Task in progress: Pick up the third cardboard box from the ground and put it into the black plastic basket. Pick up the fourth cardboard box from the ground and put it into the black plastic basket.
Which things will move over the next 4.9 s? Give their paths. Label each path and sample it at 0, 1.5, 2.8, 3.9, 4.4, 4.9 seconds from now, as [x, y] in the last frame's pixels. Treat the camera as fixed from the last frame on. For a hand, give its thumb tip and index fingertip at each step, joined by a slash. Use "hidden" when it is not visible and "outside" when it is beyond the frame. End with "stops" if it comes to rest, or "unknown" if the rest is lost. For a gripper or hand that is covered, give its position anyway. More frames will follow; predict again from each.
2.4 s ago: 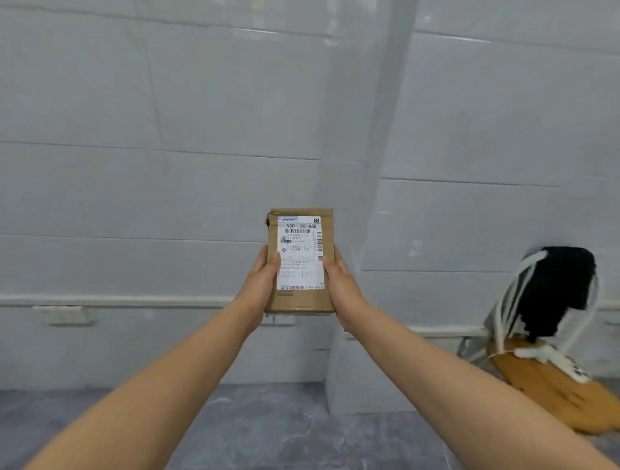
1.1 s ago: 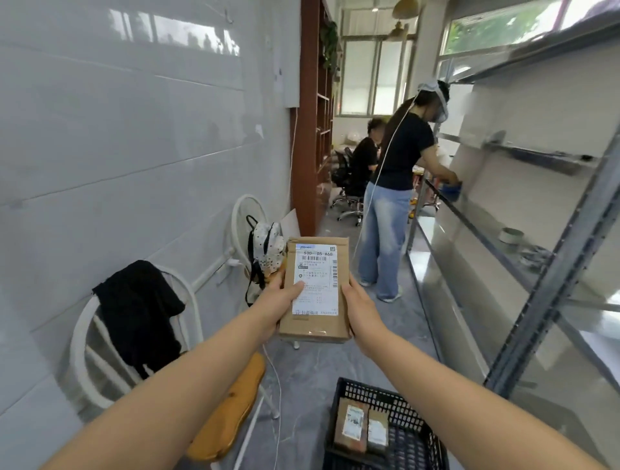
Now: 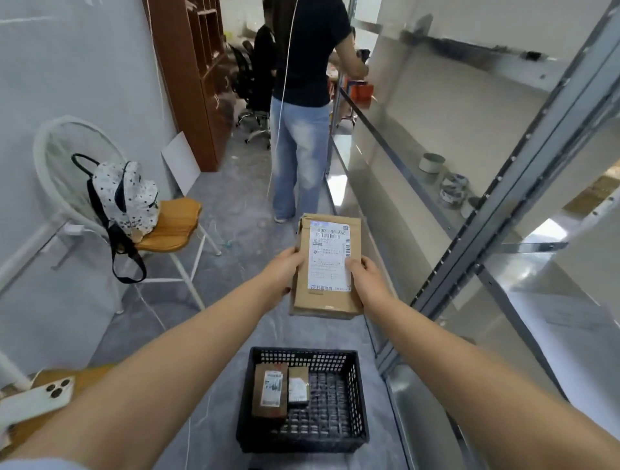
long taped cardboard box with blue-marked label: [327, 266] [324, 387] [358, 338] hidden hidden hidden
left hand: [309, 248]/[317, 248] [316, 387]/[315, 386] [394, 209]/[393, 207] outside unknown
right hand: [347, 259]/[347, 256] [328, 388]/[333, 384] [413, 216]/[418, 212] unknown

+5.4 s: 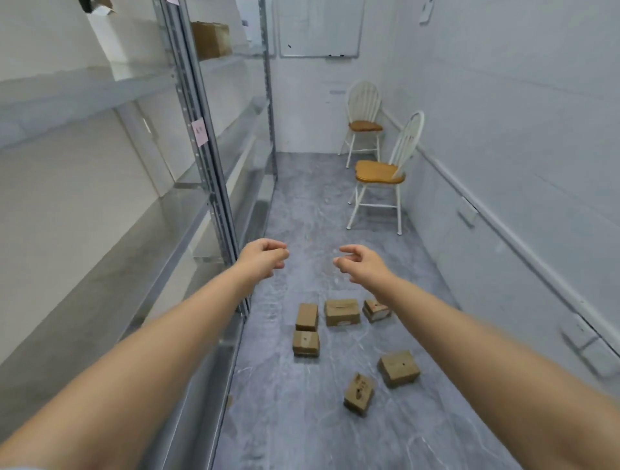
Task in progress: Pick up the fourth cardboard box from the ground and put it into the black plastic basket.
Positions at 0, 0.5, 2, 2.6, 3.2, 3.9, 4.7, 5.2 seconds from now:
small cardboard box with black printed characters: [359, 393] [359, 393] [362, 384] [386, 280] [460, 128] [554, 115] outside outside
left hand: [288, 248]/[285, 247] [364, 198]/[362, 197] [365, 369]/[361, 382] [381, 281]/[377, 278] [442, 145]/[449, 142] [545, 117]/[551, 126] outside outside
right hand: [332, 259]/[338, 251] [401, 206]/[406, 203] [366, 376]/[363, 385] [392, 295]/[399, 293] [477, 149]/[460, 152] [580, 135]/[584, 125] outside outside

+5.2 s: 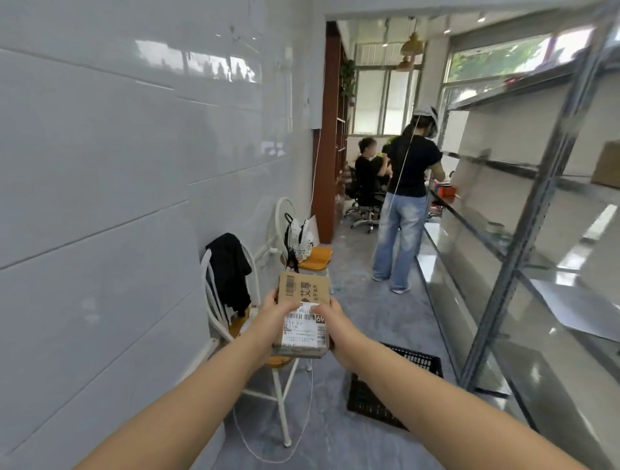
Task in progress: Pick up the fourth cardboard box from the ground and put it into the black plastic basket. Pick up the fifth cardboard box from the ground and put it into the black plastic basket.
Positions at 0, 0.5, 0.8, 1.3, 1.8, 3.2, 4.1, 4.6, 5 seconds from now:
small cardboard box with black printed characters: [302, 314] [376, 281] [391, 265] [423, 268] [420, 283] [392, 387] [393, 393] [402, 358] [402, 358]
left hand: [299, 303]/[294, 288] [375, 271]/[371, 265] [389, 255]/[392, 254] [423, 260]/[422, 261] [414, 274]/[418, 281] [392, 376]/[387, 376] [391, 391]/[387, 389] [403, 335]/[401, 337] [444, 260]/[443, 261]
right hand: [310, 310]/[314, 294] [383, 278]/[381, 270] [398, 266]/[400, 263] [430, 272]/[431, 270] [425, 285]/[425, 285] [395, 383]/[398, 381] [398, 398]/[403, 393] [422, 350]/[425, 351] [449, 268]/[452, 270]

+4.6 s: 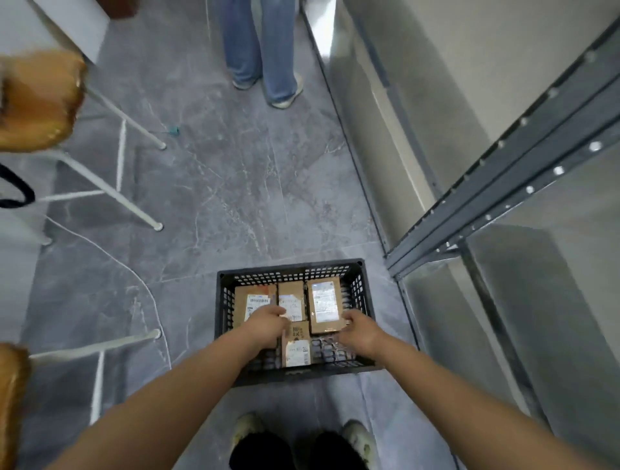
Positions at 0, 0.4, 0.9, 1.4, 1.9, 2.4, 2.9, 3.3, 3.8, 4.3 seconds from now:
left hand: [287, 323]/[286, 314] [450, 112]/[431, 114] unknown
right hand: [336, 341]/[343, 318] [460, 159]/[456, 136] unknown

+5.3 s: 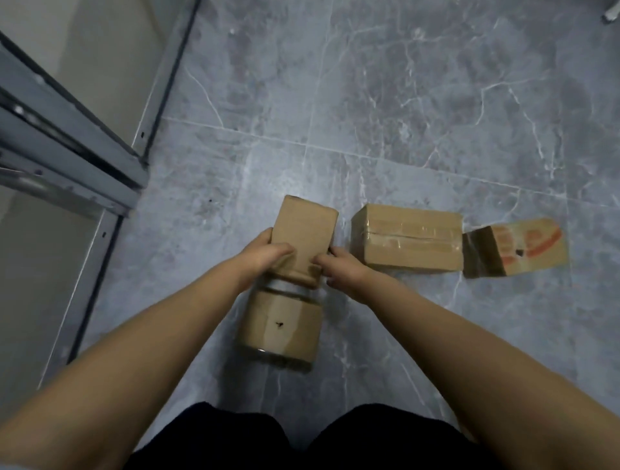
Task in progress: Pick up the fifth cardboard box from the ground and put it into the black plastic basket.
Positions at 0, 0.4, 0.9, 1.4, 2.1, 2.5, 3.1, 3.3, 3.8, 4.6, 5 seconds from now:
plain cardboard box with yellow-marked label: [303, 239] [340, 145] hidden hidden hidden hidden hidden hidden hidden hidden hidden
left hand: [291, 248]/[283, 235] [318, 140]/[301, 134] unknown
right hand: [312, 261]/[317, 254] [368, 175]/[364, 176] unknown

